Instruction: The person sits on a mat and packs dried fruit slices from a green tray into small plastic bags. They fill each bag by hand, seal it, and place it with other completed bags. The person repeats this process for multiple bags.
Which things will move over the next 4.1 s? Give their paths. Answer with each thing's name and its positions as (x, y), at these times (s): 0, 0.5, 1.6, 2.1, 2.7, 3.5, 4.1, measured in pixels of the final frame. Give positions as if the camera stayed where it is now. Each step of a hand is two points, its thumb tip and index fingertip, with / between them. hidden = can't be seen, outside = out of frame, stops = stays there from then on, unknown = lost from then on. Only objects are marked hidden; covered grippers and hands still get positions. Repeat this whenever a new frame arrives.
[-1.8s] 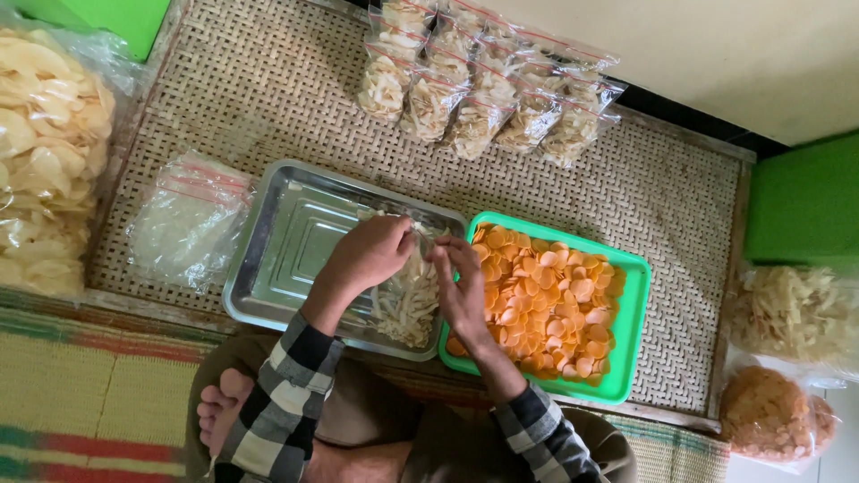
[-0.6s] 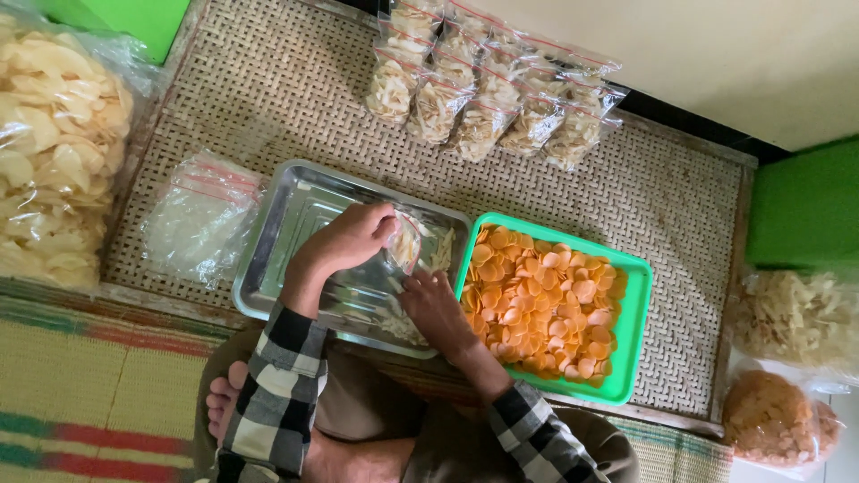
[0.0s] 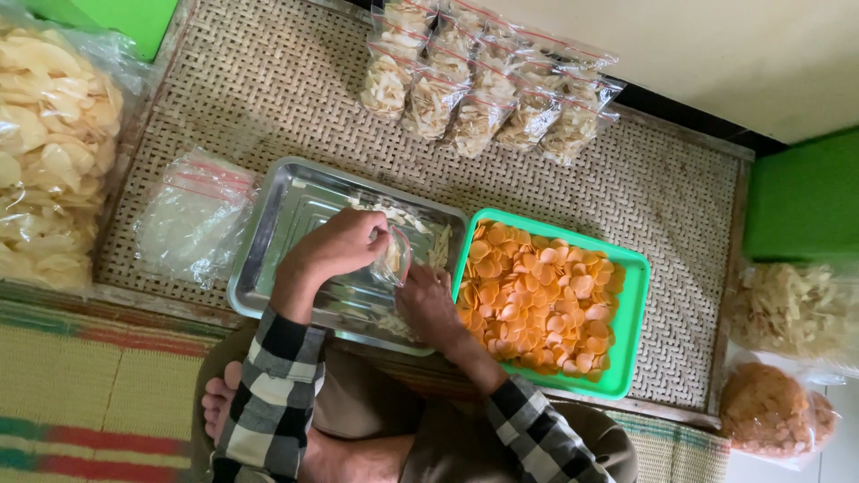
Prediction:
small clear zip bag of pale slices: (392, 258) (411, 275) (398, 260) (407, 261) (431, 271) (414, 260) (406, 260)
left hand: (383, 240)/(381, 255) (411, 257)/(402, 267) (390, 247)/(388, 246) (404, 246)/(397, 252) (432, 259)/(424, 271) (418, 239)/(417, 243) (408, 234)/(410, 234)
right hand: (399, 295)/(402, 291) (456, 264)/(458, 258) (400, 297)/(406, 294) (441, 277)/(441, 275) (426, 282)/(441, 263) (414, 294)/(409, 292) (431, 268)/(428, 258)

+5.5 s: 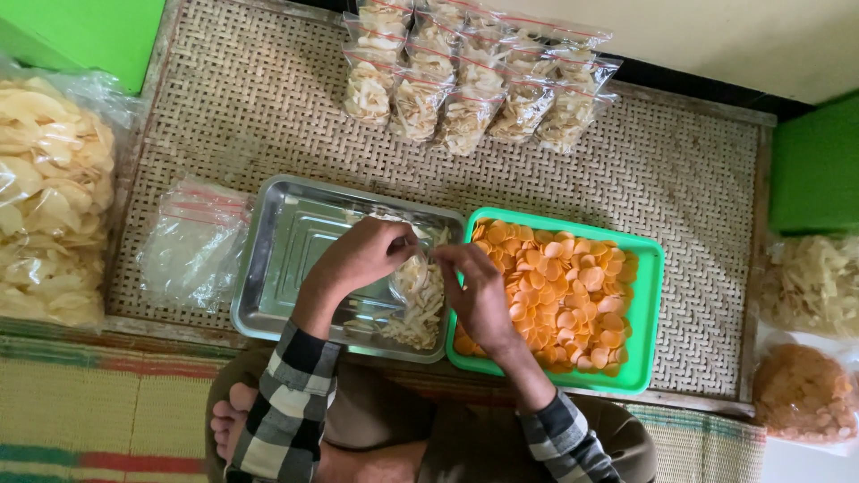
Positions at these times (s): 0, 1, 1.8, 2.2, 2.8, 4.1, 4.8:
small clear zip bag of pale slices: (411, 275) (404, 273) (404, 273) (402, 273) (388, 267) (392, 276) (393, 280)
left hand: (415, 249)/(416, 250) (407, 246)/(406, 251) (412, 246)/(415, 249) (413, 249)/(416, 254) (392, 240)/(390, 244) (395, 252)/(399, 255) (395, 247)/(396, 246)
right hand: (438, 261)/(430, 253) (437, 289)/(434, 290) (418, 274)/(421, 272) (417, 271)/(421, 274) (423, 283)/(422, 267) (409, 299)/(406, 298) (425, 294)/(421, 298)

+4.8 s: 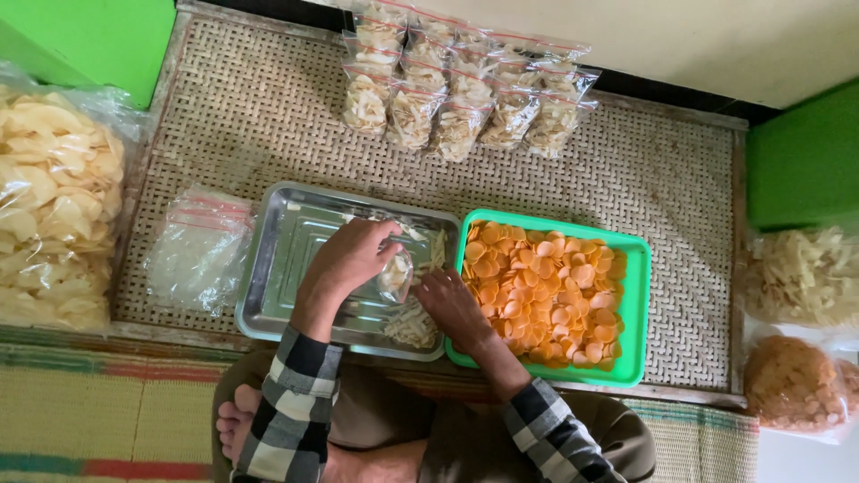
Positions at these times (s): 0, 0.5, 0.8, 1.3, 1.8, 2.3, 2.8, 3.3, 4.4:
left hand: (396, 245)/(397, 245) (396, 249)/(397, 262) (407, 250)/(410, 260) (395, 249)/(402, 251) (385, 252)/(402, 229) (394, 239)/(396, 247) (400, 242)/(402, 251) stops
right hand: (425, 293)/(421, 297) (443, 282)/(442, 273) (421, 280)/(424, 275) (443, 283)/(439, 274) (432, 299)/(426, 300) (432, 279)/(430, 274) (426, 264)/(429, 253) (418, 298)/(411, 292) (410, 302)/(409, 300)

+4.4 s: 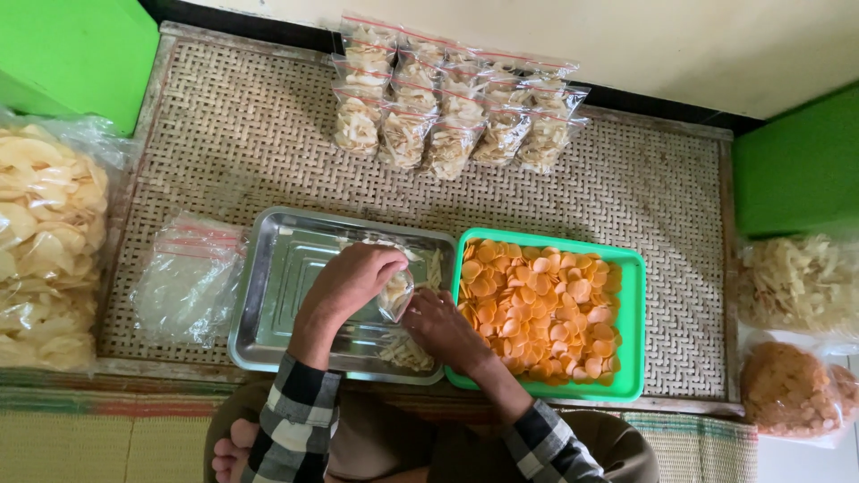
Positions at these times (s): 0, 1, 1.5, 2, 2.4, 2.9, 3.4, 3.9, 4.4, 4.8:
small clear zip bag of pale slices: (395, 293) (405, 293) (414, 296) (407, 295) (403, 296) (402, 304) (395, 300) (402, 300) (402, 300) (401, 291)
left hand: (399, 264)/(392, 281) (408, 267)/(410, 273) (419, 269)/(417, 278) (417, 273)/(405, 288) (406, 273)/(407, 279) (405, 281)/(409, 282) (395, 274)/(396, 275) (404, 274)/(405, 279) (413, 277)/(408, 287) (405, 266)/(404, 276)
right hand: (408, 326)/(406, 324) (434, 324)/(444, 319) (417, 307)/(422, 310) (404, 304)/(409, 295) (398, 334)/(393, 318) (430, 330)/(435, 322) (420, 327)/(414, 325) (439, 312)/(440, 304) (413, 307)/(407, 307) (435, 319)/(428, 312)

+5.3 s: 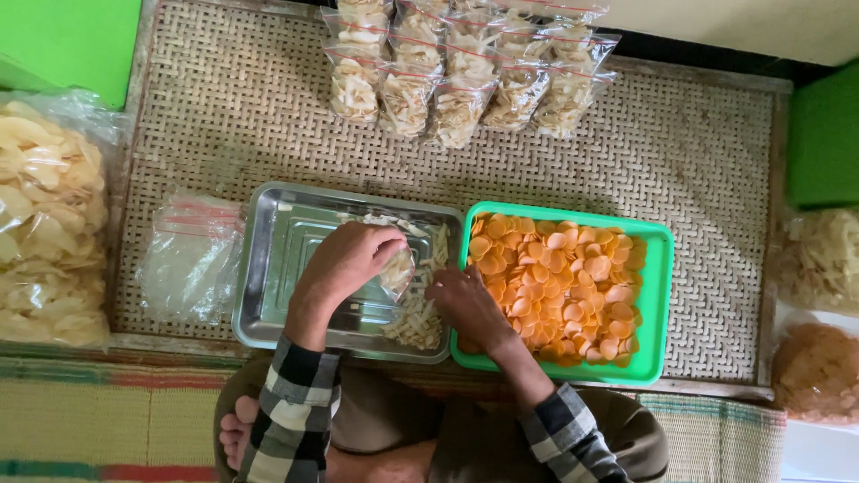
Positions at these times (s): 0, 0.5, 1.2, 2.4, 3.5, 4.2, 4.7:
left hand: (401, 244)/(397, 256) (405, 249)/(408, 252) (400, 253)/(405, 256) (402, 255)/(396, 271) (384, 248)/(383, 263) stops
right hand: (438, 298)/(434, 303) (447, 277)/(445, 268) (452, 264)/(450, 257) (427, 293)/(433, 280) (409, 294)/(409, 288) (415, 303)/(415, 308) (420, 299)/(419, 290)

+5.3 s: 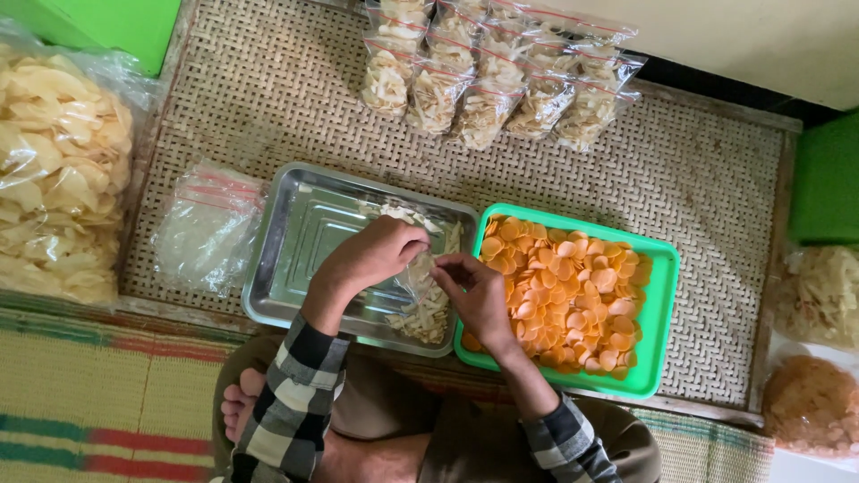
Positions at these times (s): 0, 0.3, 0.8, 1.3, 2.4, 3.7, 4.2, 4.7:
small clear zip bag of pale slices: (417, 274) (416, 273) (414, 267) (406, 270) (405, 270) (396, 277) (388, 270) (426, 279)
left hand: (418, 242)/(414, 260) (420, 241)/(419, 254) (420, 238)/(429, 247) (405, 261)/(403, 238) (391, 252)/(407, 242) (397, 246)/(402, 251) (407, 253)/(391, 270) (417, 263)/(404, 279)
right hand: (430, 271)/(435, 260) (433, 269)/(442, 261) (435, 274)/(439, 259) (429, 281)/(438, 247) (434, 283)/(432, 273) (393, 307)/(399, 286) (393, 308)/(385, 285) (402, 300)/(418, 258)

